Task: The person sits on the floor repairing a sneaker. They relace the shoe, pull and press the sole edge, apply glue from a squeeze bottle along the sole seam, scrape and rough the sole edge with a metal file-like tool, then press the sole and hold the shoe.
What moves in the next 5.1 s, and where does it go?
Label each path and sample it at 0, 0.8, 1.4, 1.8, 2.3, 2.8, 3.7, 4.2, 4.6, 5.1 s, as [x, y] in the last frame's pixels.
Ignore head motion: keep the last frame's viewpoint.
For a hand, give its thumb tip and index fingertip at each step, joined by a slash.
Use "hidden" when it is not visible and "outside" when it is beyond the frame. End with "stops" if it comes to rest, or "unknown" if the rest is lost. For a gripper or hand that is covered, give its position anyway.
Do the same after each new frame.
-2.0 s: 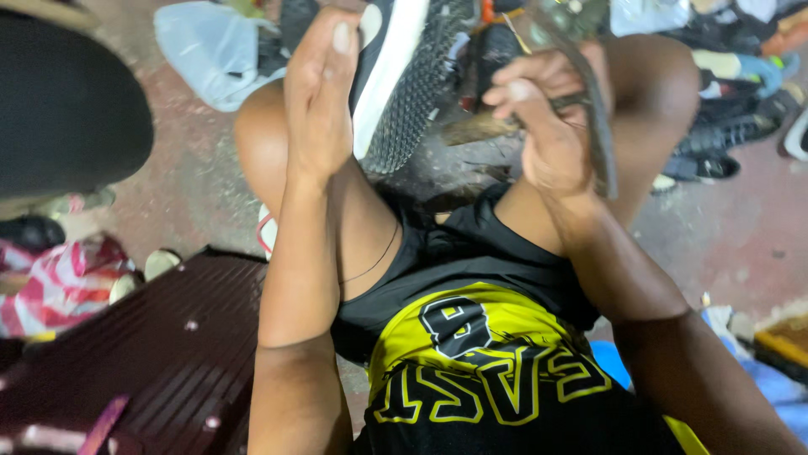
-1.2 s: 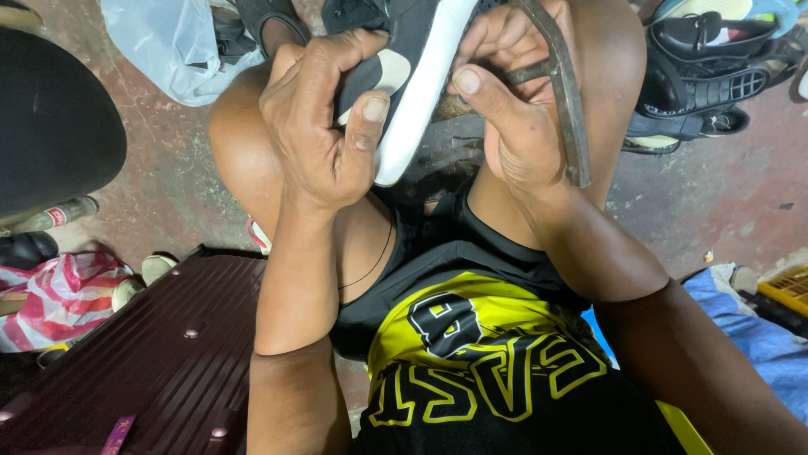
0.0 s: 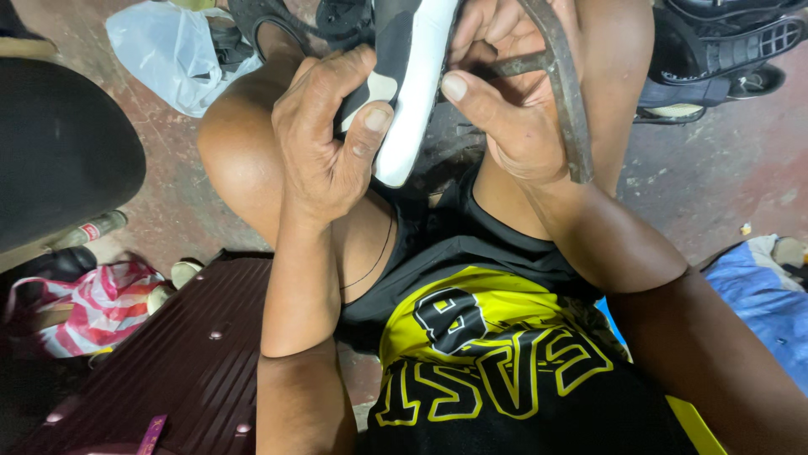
black sneaker with white sole: [407, 76] [411, 79] [407, 80] [397, 82] [405, 84] [404, 86] [386, 87] [271, 32] outside outside
T-shaped metal hammer tool: [558, 66] [545, 64] [543, 68] [548, 76] [542, 81] [541, 81] [585, 82] [732, 124] [530, 128] [541, 139]
left hand: [391, 107]/[371, 59] [402, 123]/[384, 84] [390, 110]/[376, 71] [366, 108]/[367, 65] [393, 114]/[369, 77] [394, 116]/[371, 80] [339, 98]/[349, 72] [224, 60]/[210, 25] [256, 24]/outside outside
right hand: [445, 78]/[484, 34] [433, 87]/[458, 38] [438, 80]/[466, 52] [440, 86]/[478, 52] [431, 93]/[467, 48] [439, 88]/[467, 56] [491, 78]/[512, 59] outside [537, 107]/[544, 98] [542, 44]/[558, 26]

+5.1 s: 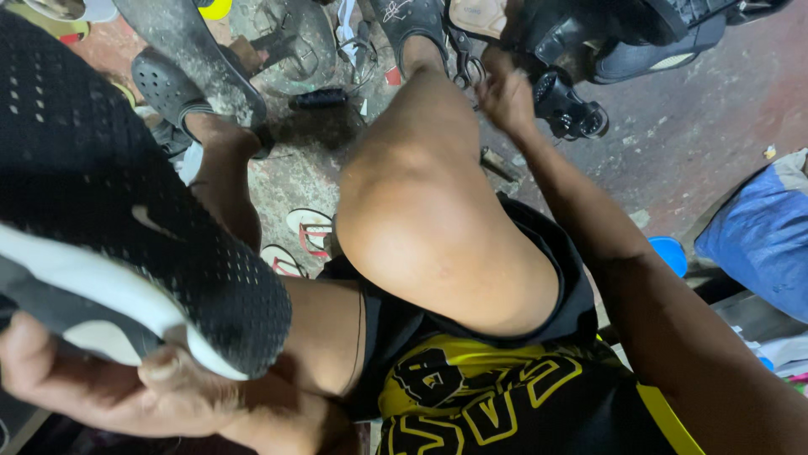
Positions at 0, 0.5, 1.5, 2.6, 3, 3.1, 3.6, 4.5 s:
black sneaker with white sole: [114, 221] [103, 198] [178, 398] [172, 406] [179, 396] [180, 393] [186, 395] [192, 392]
translucent glue squeeze bottle: hidden outside outside [265, 382] [266, 380] [267, 378] [271, 376] [277, 375]
left hand: [160, 341]/[42, 315] [191, 341]/[73, 311] outside/[85, 385] [161, 433]/[118, 393] [169, 419]/[124, 386] [172, 414]/[125, 385] [174, 413]/[131, 385] [178, 408]/[136, 385]
right hand: [471, 66]/[483, 42] outside [584, 67]/outside [284, 368]/[208, 388] [286, 370]/[217, 385] [287, 369]/[220, 384] [292, 362]/[220, 386] [309, 366]/[238, 389]

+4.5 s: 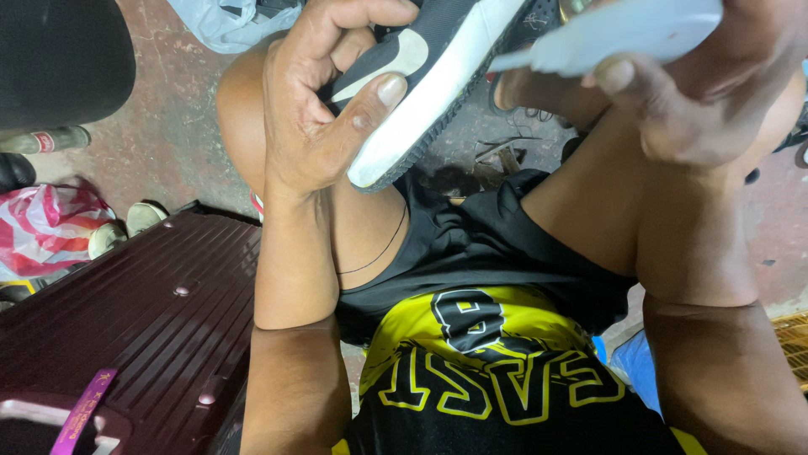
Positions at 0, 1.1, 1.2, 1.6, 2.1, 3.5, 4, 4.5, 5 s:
black sneaker with white sole: [429, 70] outside outside [457, 8] [458, 12] [454, 11] [444, 24] [437, 33] [443, 27]
translucent glue squeeze bottle: [625, 33] outside outside outside outside [584, 6] [572, 17] [542, 35] [569, 12]
left hand: [398, 80]/[394, 26] [444, 54]/outside [442, 63]/outside [446, 80]/[399, 0] [450, 79]/[409, 4] [419, 56]/outside [416, 59]/outside [429, 74]/outside [424, 80]/[374, 1]
right hand: [595, 76]/outside [501, 3]/outside [497, 7]/outside [498, 25]/outside [499, 30]/outside [502, 22]/outside [487, 42]/outside [480, 58]/outside [499, 22]/outside

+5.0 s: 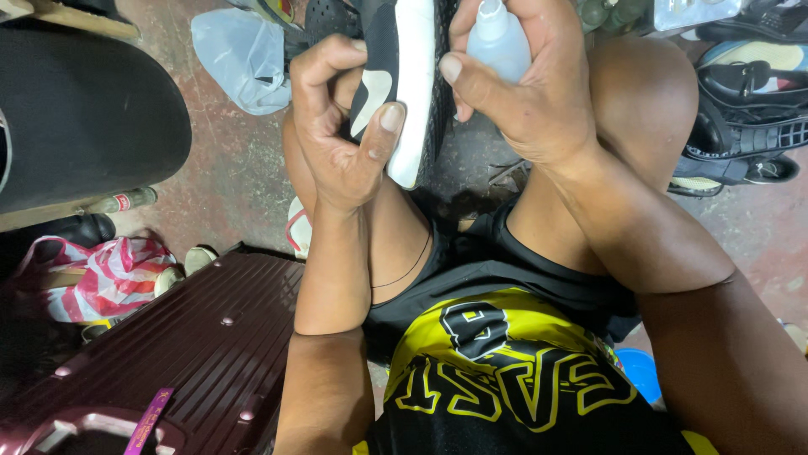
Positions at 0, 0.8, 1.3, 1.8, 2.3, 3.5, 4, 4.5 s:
black sneaker with white sole: [404, 70] [400, 82] [396, 98] [403, 113] [415, 115] outside outside outside
translucent glue squeeze bottle: [497, 44] [495, 59] [475, 80] [469, 95] [477, 103] [585, 58] hidden hidden
left hand: [397, 111]/[351, 59] [368, 67]/outside [389, 78]/[359, 64] [394, 89]/[375, 91] [380, 74]/[372, 82] [358, 15]/outside outside outside
right hand: [444, 60]/[459, 38] [440, 75]/[455, 67] [430, 107]/[441, 90] [436, 97]/[439, 107] [473, 77]/[464, 85] [583, 45]/[588, 46] unknown

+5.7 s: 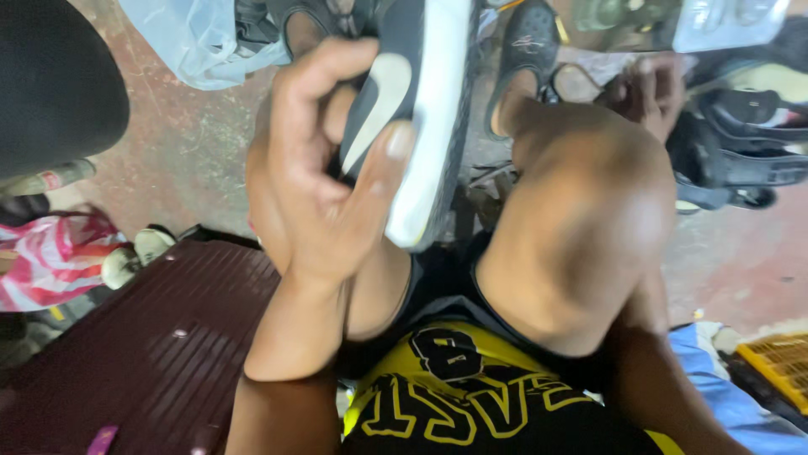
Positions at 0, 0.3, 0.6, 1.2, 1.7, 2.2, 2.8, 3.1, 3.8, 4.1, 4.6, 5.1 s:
black sneaker with white sole: [414, 107] [431, 154] [372, 210] [275, 210] [298, 194] [279, 202] [286, 215] [284, 224] [295, 236] [292, 246] [291, 254] [290, 246]
small red sandpaper piece: [701, 118] [804, 132] [665, 167] [362, 244] [349, 228] [337, 273] [350, 265] [367, 271] [354, 249] [356, 251] [358, 246] [363, 255]
left hand: [410, 123]/[359, 58] [432, 161]/[375, 112] [382, 200]/[308, 170] [248, 195]/[199, 173] [267, 174]/[229, 159] [253, 190]/[219, 177] [256, 199]/[209, 190] [249, 205]/[197, 192] [260, 214]/[219, 209] [259, 226]/[206, 220] [257, 234]/[186, 223] [257, 231]/[197, 222]
right hand: [592, 108]/[636, 90] [770, 137]/[796, 127] [602, 261]/[633, 246] [356, 238]/[369, 224] [329, 229]/[337, 227] [312, 257]/[327, 250] [328, 247]/[334, 247] [353, 255]/[362, 246] [338, 255]/[346, 245] [344, 257]/[347, 248] [350, 253]/[348, 248] [345, 252]/[353, 246]

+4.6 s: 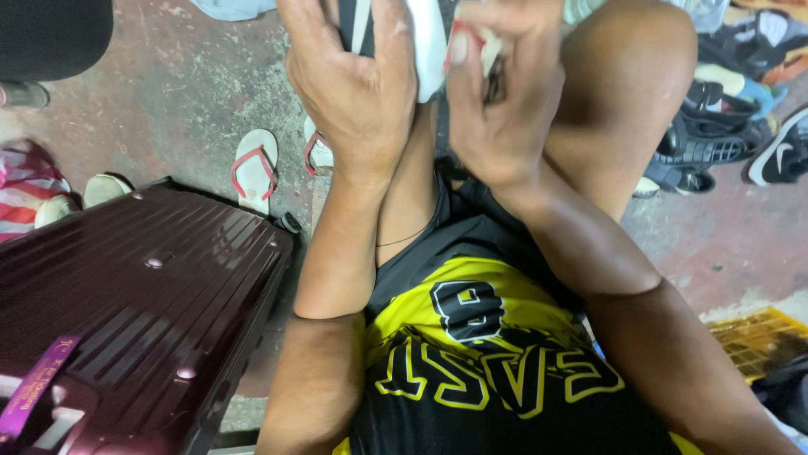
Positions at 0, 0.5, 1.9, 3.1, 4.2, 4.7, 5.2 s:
black sneaker with white sole: [414, 25] [413, 20] [470, 18] [493, 80] outside outside outside
small red sandpaper piece: [471, 42] [466, 64] [509, 113] hidden hidden [495, 104] [495, 104]
left hand: outside outside [440, 109]/[407, 53] [453, 154]/[422, 109] outside outside outside
right hand: [464, 46]/[475, 24] [455, 50]/[469, 36] [517, 103]/[515, 84] [778, 88]/[758, 94] outside unknown

